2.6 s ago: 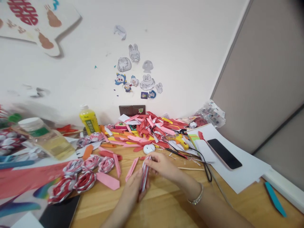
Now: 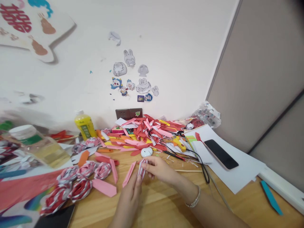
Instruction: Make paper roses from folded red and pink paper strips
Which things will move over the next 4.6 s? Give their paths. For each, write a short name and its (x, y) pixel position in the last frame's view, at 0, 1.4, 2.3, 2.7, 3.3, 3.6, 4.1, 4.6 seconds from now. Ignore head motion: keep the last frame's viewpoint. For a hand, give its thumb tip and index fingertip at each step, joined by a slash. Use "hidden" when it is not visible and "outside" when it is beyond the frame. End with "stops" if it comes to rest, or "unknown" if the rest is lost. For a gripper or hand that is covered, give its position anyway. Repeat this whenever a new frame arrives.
bundle of folded red, pink and white paper strips: (141, 173) (142, 173) (145, 187) (144, 183) (140, 174) (138, 175) (138, 172) (142, 174)
left hand: (142, 176)/(145, 165) (147, 177)/(150, 180) (148, 179)/(149, 186) (146, 175)/(146, 185) (141, 178)/(144, 174) (141, 178)/(142, 176) (141, 175)/(141, 175) (143, 178)/(144, 176)
right hand: (140, 165)/(140, 170) (142, 167)/(145, 169) (141, 169)/(142, 173) (142, 169)/(138, 172) (142, 174)/(136, 170) (143, 173)/(137, 173) (157, 157)/(156, 152) (211, 192)/(211, 199)

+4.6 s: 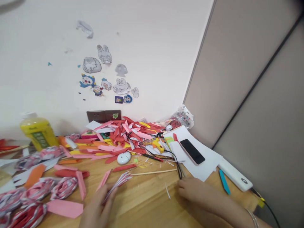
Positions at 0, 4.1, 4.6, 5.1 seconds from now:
bundle of folded red, pink and white paper strips: (116, 185) (145, 130) hidden hidden
right hand: (183, 189)/(183, 196) (149, 133)/(146, 150) (152, 149)/(151, 147) (149, 138)/(141, 140)

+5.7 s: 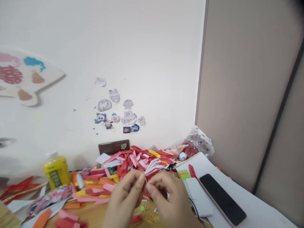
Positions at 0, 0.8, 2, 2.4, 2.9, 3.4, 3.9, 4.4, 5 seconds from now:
bundle of folded red, pink and white paper strips: (149, 174) (167, 202) (143, 180) (164, 197) (166, 195) (147, 171) (168, 198) (168, 200) (155, 179)
thin rubber band: (146, 181) hidden (145, 180) (146, 179) (147, 179) (148, 179) hidden hidden (158, 176)
left hand: (147, 174)/(144, 188) (160, 198)/(159, 206) (144, 171)/(140, 179) (160, 197)/(157, 203) (162, 194)/(163, 199) (146, 171)/(143, 178) (166, 198)/(161, 206) (164, 199)/(162, 209) (144, 187)/(153, 188)
right hand: (148, 186)/(148, 194) (158, 192)/(158, 185) (150, 185)/(152, 186) (165, 183)/(167, 179) (164, 178)/(162, 177) (154, 187)/(154, 187) (163, 187)/(163, 185) (164, 169)/(161, 166) (168, 183)/(160, 182)

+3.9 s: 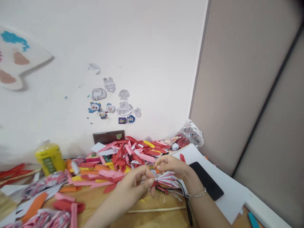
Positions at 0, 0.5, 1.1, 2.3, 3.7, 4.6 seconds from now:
bundle of folded red, pink and white paper strips: (159, 179) (159, 181) (148, 164) (141, 163) (153, 172) (153, 165)
thin rubber band: hidden hidden (151, 161) (141, 162) (153, 172) (153, 165)
left hand: (158, 178)/(153, 185) (155, 181)/(154, 188) (138, 171)/(147, 172) (142, 161)/(140, 169) (149, 174)/(159, 190) (154, 169)/(149, 189)
right hand: (156, 171)/(155, 170) (157, 155)/(154, 153) (160, 167)/(153, 166) (146, 164)/(145, 169) (156, 169)/(156, 173) (157, 160)/(157, 169)

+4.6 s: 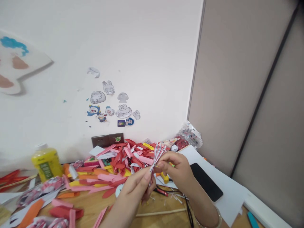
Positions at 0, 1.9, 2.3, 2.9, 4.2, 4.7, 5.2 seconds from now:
left hand: (154, 170)/(150, 190) (151, 174)/(157, 194) (154, 169)/(157, 180) (158, 171)/(155, 187) (153, 174)/(154, 162) (146, 171)/(155, 154) (147, 171)/(153, 167)
right hand: (157, 162)/(158, 170) (154, 167)/(155, 172) (152, 163)/(155, 165) (151, 165)/(159, 168) (153, 166)/(154, 164) (152, 169)/(157, 172) (151, 169)/(155, 172)

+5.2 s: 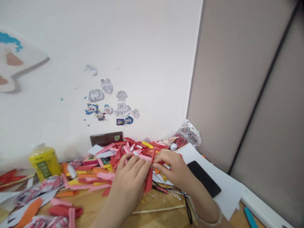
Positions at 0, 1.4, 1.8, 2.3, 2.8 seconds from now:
left hand: (146, 169)/(152, 165) (139, 169)/(147, 168) (141, 168)/(147, 169) (140, 168)/(148, 169) (143, 171)/(149, 172)
right hand: (151, 167)/(154, 169) (151, 176)/(148, 168) (152, 172)/(151, 172) (154, 170)/(152, 173) (147, 176)/(150, 173)

